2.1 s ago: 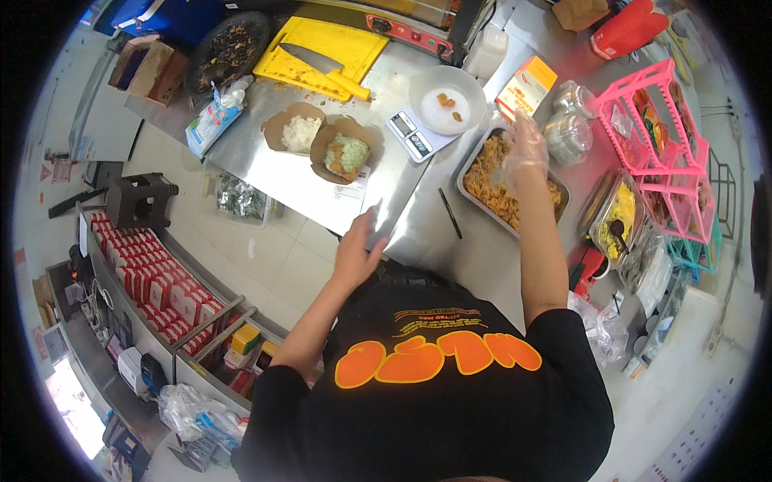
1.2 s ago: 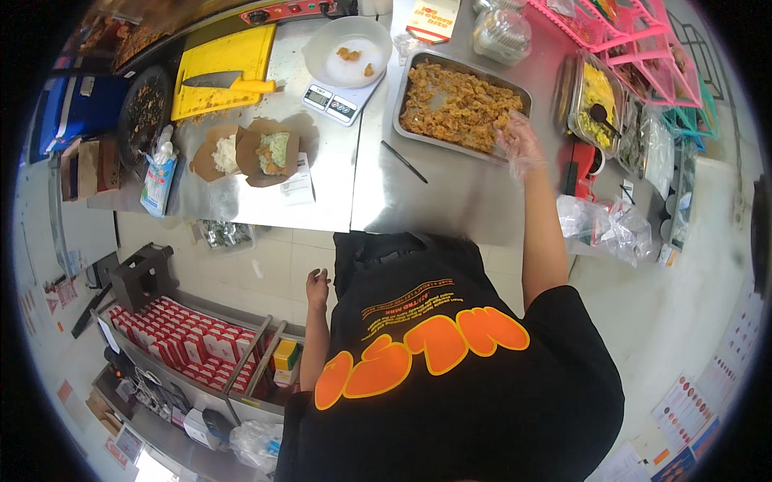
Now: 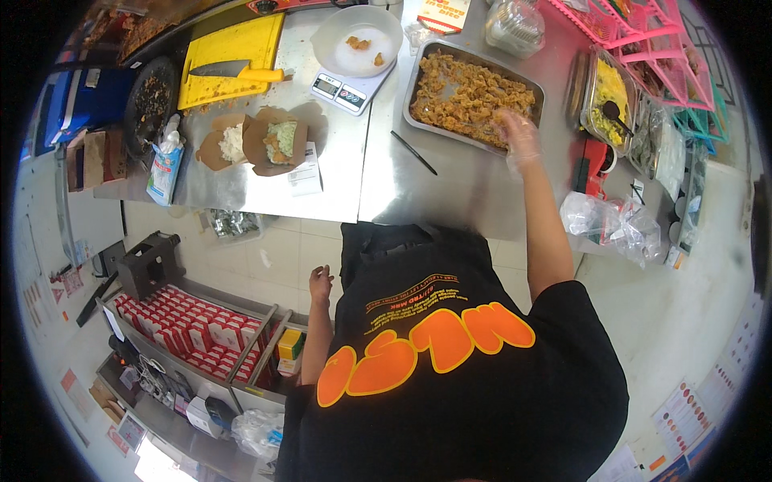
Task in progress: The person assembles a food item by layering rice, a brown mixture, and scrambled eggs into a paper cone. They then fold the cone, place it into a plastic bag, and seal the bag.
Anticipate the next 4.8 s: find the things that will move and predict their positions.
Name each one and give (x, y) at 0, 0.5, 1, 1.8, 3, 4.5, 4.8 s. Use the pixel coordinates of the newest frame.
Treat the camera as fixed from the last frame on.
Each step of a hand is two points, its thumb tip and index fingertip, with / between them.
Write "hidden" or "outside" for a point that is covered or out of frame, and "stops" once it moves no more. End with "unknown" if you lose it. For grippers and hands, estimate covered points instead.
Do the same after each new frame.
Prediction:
right hand: (500, 115)/(499, 115) (491, 108)/(488, 109) (407, 40)/(408, 42) (518, 99)/(519, 95) (483, 95)/(485, 89) (484, 95)/(485, 95) (486, 89)/(483, 90)

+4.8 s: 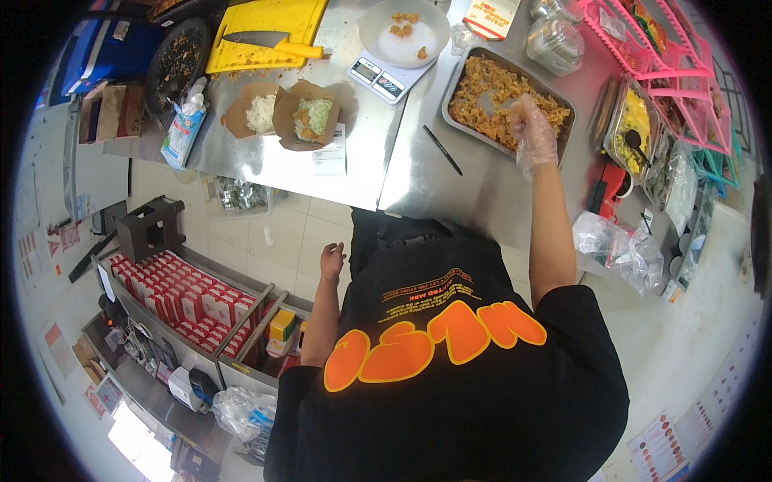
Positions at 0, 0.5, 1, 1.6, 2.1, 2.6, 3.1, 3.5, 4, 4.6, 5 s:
right hand: (524, 100)/(519, 101) (471, 58)/(471, 57) (474, 47)/(480, 38) (491, 94)/(498, 76) (494, 84)/(493, 86) (514, 99)/(509, 93) (520, 101)/(515, 98) (509, 107)/(518, 94) (450, 53)/(463, 32) (522, 91)/(530, 86) (448, 41)/(463, 41)

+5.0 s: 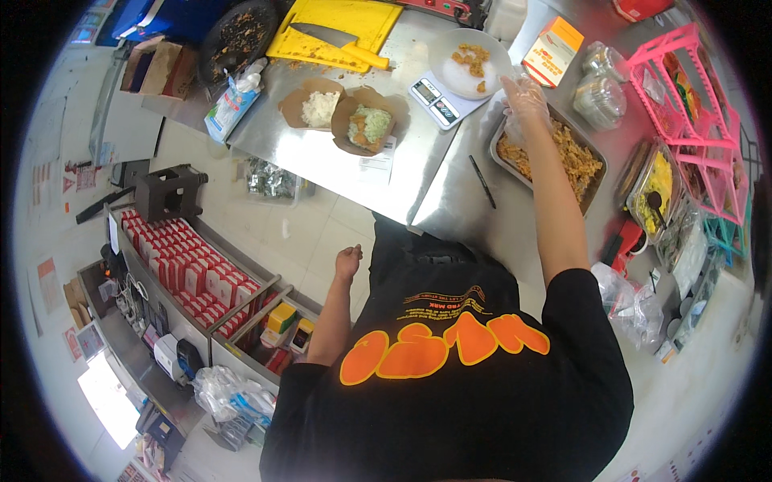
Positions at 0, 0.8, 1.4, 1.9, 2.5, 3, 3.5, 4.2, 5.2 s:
translucent plastic bowl: (470, 65) (452, 58) (305, 83) (311, 100) (461, 52) (467, 70) stops
brown paper box of white rice: (312, 106) (312, 106) (309, 123) (299, 96) (315, 107) stops
left hand: (359, 246)/(361, 253) (312, 200)/(318, 204) (300, 114)/(308, 119) (299, 116)/(307, 117) (304, 118)/(308, 118) (295, 121)/(301, 123) (376, 146)/(375, 145) (375, 163)/(380, 162) (367, 272)/(367, 272)
right hand: (504, 80)/(517, 82) (495, 79)/(500, 81) (362, 77)/(359, 54) (366, 91)/(351, 71) (490, 87)/(497, 86) (500, 100)/(499, 105) (375, 124)/(382, 109) (384, 146)/(383, 138) (567, 153)/(563, 153)

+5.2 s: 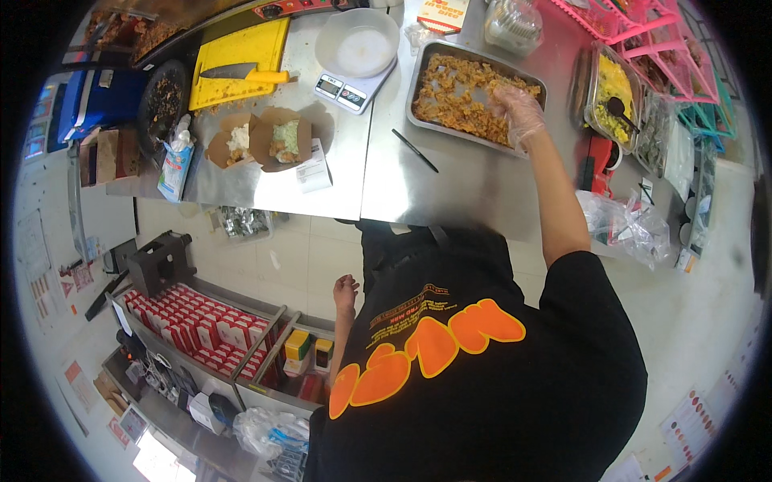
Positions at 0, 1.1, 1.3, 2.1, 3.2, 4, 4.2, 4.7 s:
right hand: (499, 89)/(495, 91) (507, 112)/(513, 95) (498, 120)/(501, 104) (476, 113)/(477, 99) (506, 115)/(513, 109) (483, 122)/(501, 106) (495, 111)/(501, 108) (502, 119)/(505, 113)

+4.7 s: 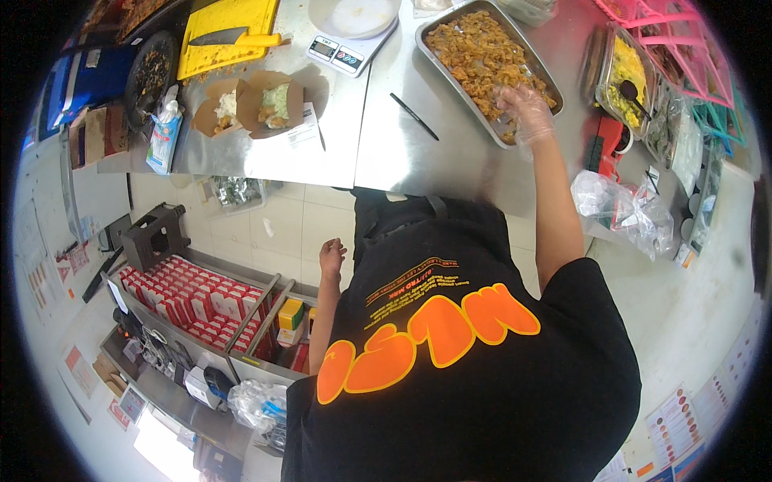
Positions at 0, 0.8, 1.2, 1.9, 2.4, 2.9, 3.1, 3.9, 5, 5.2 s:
right hand: (508, 89)/(511, 83) (506, 93)/(509, 81) (496, 86)/(504, 63) (509, 70)/(506, 60) (519, 71)/(515, 79) (513, 87)/(520, 83) (515, 92)/(515, 85) (515, 85)/(515, 84) (510, 70)/(514, 67) (492, 62)/(497, 56)

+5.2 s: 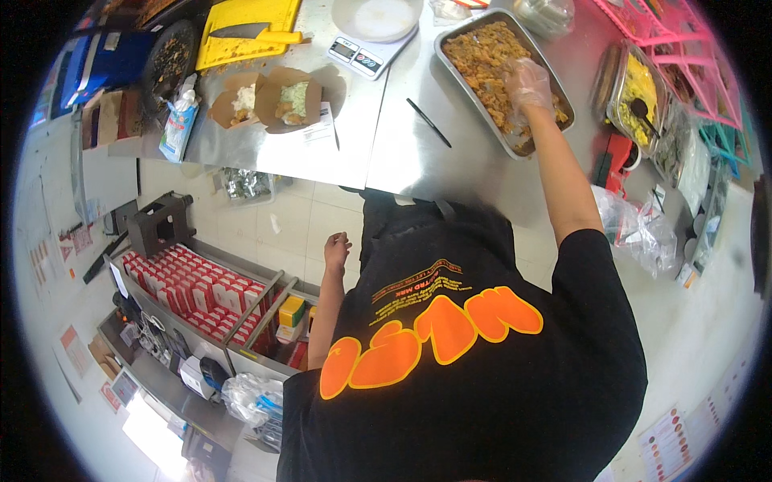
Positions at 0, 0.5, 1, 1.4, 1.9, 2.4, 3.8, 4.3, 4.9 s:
left hand: (344, 233)/(344, 234) (350, 236)/(349, 238) (357, 229)/(355, 232) (360, 234)/(360, 236) (344, 236)/(342, 237) (477, 142)/(461, 117) (242, 18)/(290, 9) (173, 29)/(175, 21) (227, 65)/(242, 60)
right hand: (508, 74)/(513, 68) (531, 74)/(527, 68) (477, 74)/(473, 66) (296, 96)/(289, 88) (283, 106)/(280, 103) (459, 66)/(467, 50) (286, 16)/(302, 13) (192, 57)/(205, 49) (292, 45)/(299, 33)

